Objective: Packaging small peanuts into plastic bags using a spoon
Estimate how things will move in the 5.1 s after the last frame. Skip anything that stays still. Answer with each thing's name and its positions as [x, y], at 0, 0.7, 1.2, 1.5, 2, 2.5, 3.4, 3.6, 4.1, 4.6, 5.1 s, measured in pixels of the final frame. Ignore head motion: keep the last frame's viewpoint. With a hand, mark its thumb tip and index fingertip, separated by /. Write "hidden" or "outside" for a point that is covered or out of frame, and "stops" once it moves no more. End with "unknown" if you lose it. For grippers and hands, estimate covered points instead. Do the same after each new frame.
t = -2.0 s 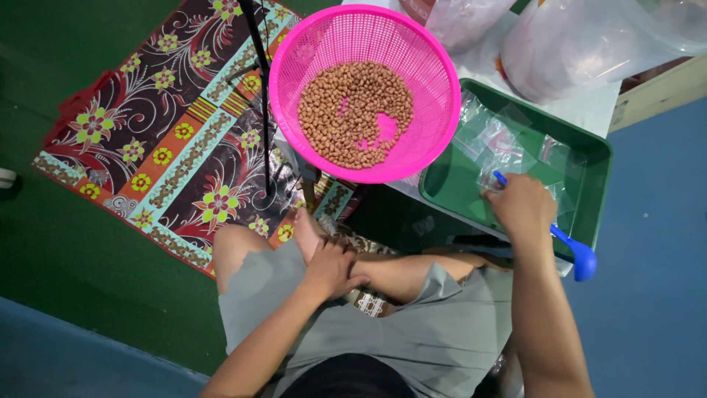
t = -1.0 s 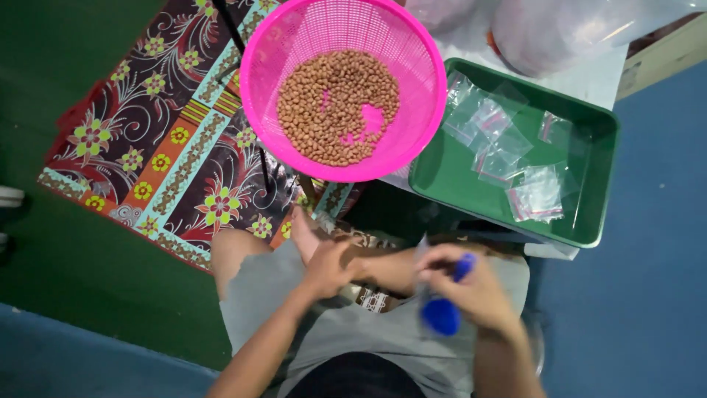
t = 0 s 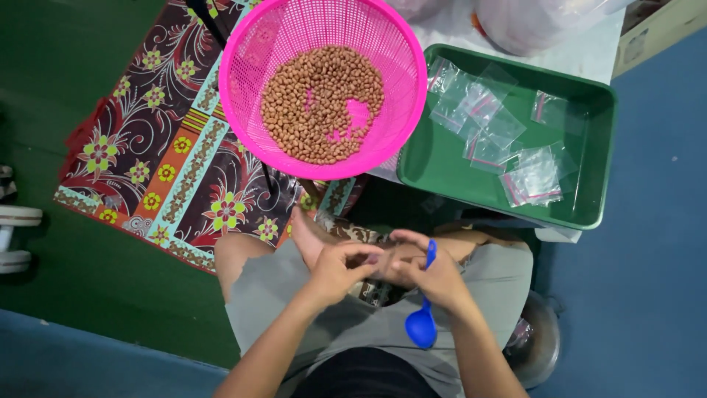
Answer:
blue plastic spoon: [425, 301] [424, 304] [417, 307] [418, 307] [415, 315] [424, 318] [420, 242] [446, 218] [385, 132] [379, 128] [405, 109]
small clear zip bag: [382, 263] [383, 258] [371, 249] [378, 255] [381, 253] [377, 260] [355, 245] [352, 248] [347, 245] [330, 233] [284, 121]
left hand: [379, 271]/[382, 250] [375, 264]/[375, 257] [373, 276]/[374, 268] [376, 277]/[376, 270] [370, 265]/[371, 259] [366, 277]/[375, 270] [355, 260]/[352, 254] [353, 261]/[352, 250] [350, 257]/[347, 249] [342, 242]/[340, 235] [292, 130]/[289, 126]
right hand: [395, 270]/[397, 238] [391, 260]/[405, 250] [375, 274]/[383, 263] [380, 270]/[385, 262] [383, 269]/[389, 267] [385, 273]/[392, 269] [465, 236]/[427, 237] [527, 227]/[474, 212] [389, 168]/[386, 144] [415, 141]/[399, 129] [447, 134]/[431, 116]

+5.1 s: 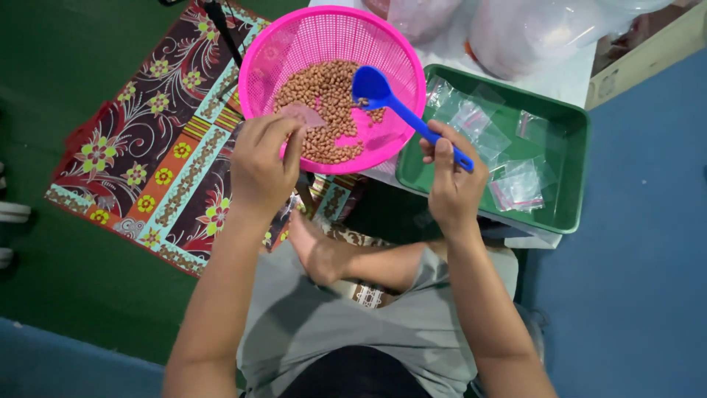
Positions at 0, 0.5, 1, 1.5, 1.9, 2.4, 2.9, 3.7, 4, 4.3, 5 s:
blue plastic spoon: [407, 115] [402, 115] [392, 121] [349, 130] [470, 207] [410, 262] [401, 269] [506, 178] [544, 145] [535, 185] [539, 206]
small clear zip bag: [302, 117] [315, 120] [309, 122] [313, 123] [328, 149] [373, 256] [367, 260] hidden hidden hidden hidden
small clear zip bag: hidden hidden hidden hidden hidden hidden hidden hidden hidden [470, 118] [468, 143]
left hand: [305, 129]/[303, 126] [314, 126]/[312, 112] [311, 130]/[304, 117] [313, 133]/[299, 119] [333, 162]/[324, 155] [369, 257]/[373, 250] [364, 262]/[364, 260] [360, 266]/[353, 239] [359, 271]/[352, 244] [360, 269]/[348, 247] [357, 269]/[353, 243]
right hand: [444, 138]/[429, 123] [445, 145]/[429, 125] [425, 144]/[413, 129] [383, 189]/[377, 165] [543, 288]/[512, 248] [375, 259]/[373, 253] [370, 262]/[371, 260] outside [464, 106]/[474, 79] [465, 158]/[464, 136] [481, 159]/[483, 149]

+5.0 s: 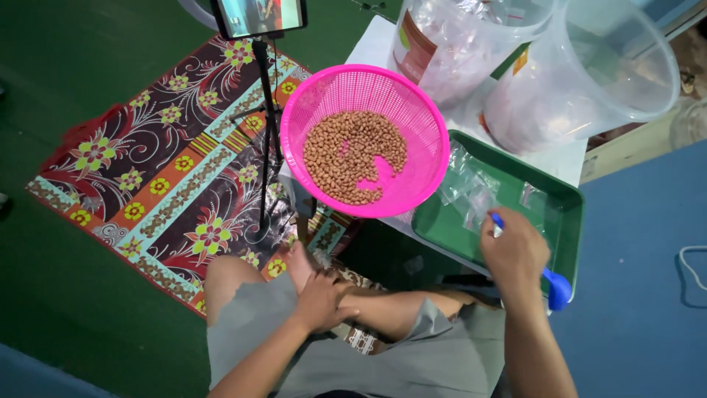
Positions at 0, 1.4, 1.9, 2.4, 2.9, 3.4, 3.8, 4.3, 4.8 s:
blue plastic spoon: [541, 270] [424, 339] [412, 344] [415, 346] [436, 332] [456, 230] [392, 185] [413, 184] [434, 177]
small clear zip bag: [482, 206] [390, 291] [384, 291] [383, 301] [383, 311] [340, 271] [346, 279] [354, 251] [347, 165]
left hand: [353, 311]/[352, 284] [365, 296]/[369, 286] [378, 307]/[376, 288] [373, 307]/[372, 300] [360, 316]/[372, 309] [340, 283]/[336, 282] [340, 290]/[340, 285] [340, 266]/[335, 256] [348, 173]/[333, 154]
right hand: [492, 221]/[495, 213] [413, 298]/[429, 274] [383, 308]/[388, 296] [391, 307]/[390, 306] [393, 312]/[397, 311] [530, 254]/[484, 236] [406, 209]/[401, 192] [455, 198]/[440, 187] [478, 215]/[465, 192]

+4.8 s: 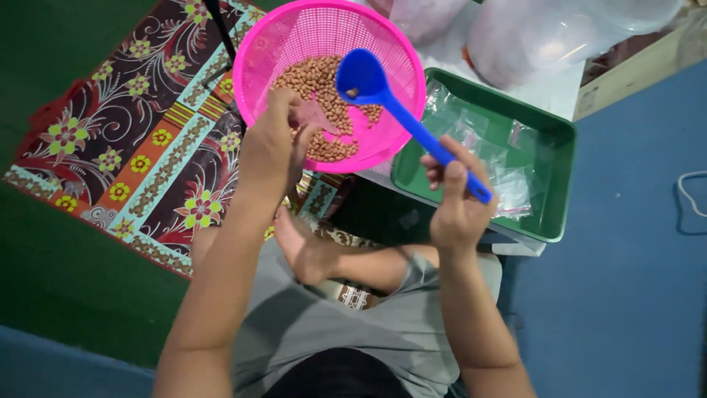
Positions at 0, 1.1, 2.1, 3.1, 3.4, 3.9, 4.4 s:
blue plastic spoon: [409, 122] [421, 257] [405, 265] [473, 257] [579, 233] [604, 243] [601, 245]
small clear zip bag: [315, 117] [382, 252] [372, 253] [522, 201] hidden hidden hidden
left hand: [317, 125]/[297, 105] [374, 256]/[370, 246] [367, 254]/[373, 254] [339, 272]/[340, 249] [344, 269]/[341, 242] stops
right hand: [459, 161]/[446, 137] [385, 257]/[385, 242] [375, 257]/[375, 257] [546, 210]/[535, 216] [706, 288]/[659, 279] outside/[678, 303] outside/[684, 295]

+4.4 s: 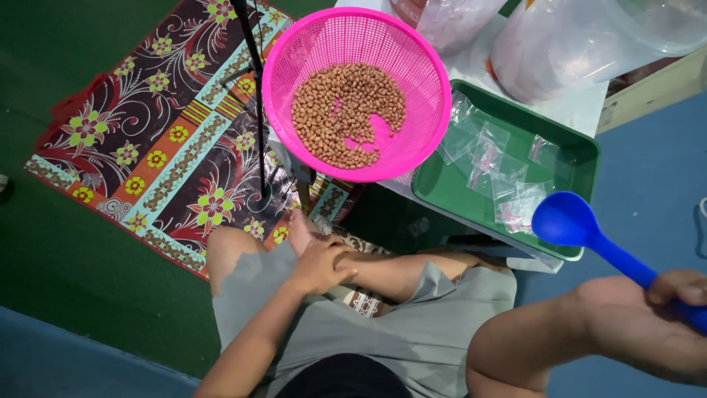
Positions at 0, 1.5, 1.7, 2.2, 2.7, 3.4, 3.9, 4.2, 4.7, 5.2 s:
blue plastic spoon: [621, 259] [615, 257] [614, 256] [612, 255] [610, 253] [605, 249] stops
right hand: outside outside/[694, 302] outside/[702, 303] outside/[696, 300] outside/[688, 294] outside/[679, 287] outside/[673, 284] outside/[675, 282] outside/[678, 280] outside/[681, 276]

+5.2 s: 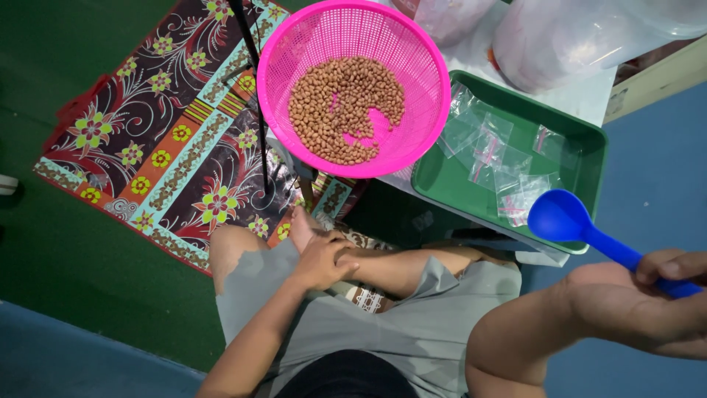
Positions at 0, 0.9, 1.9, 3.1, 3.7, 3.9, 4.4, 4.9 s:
blue plastic spoon: [613, 249] [702, 74] [528, 205] [437, 296] [421, 258] [410, 297] [416, 297] [438, 295]
small clear zip bag: hidden hidden [481, 143] [385, 257] [383, 256] [377, 257] [378, 263] [378, 271]
left hand: [354, 267]/[353, 247] [356, 265]/[354, 245] [355, 260]/[347, 256] [377, 271]/[380, 256] [374, 262]/[376, 256] [376, 266]/[376, 259] [372, 269]/[369, 267] [370, 292]/[364, 285]
right hand: outside/[694, 281] outside [474, 175]/[473, 167] [398, 273]/[411, 231] [390, 258]/[403, 244] [376, 267]/[386, 258] [384, 269]/[387, 264] [388, 283]/[392, 278]

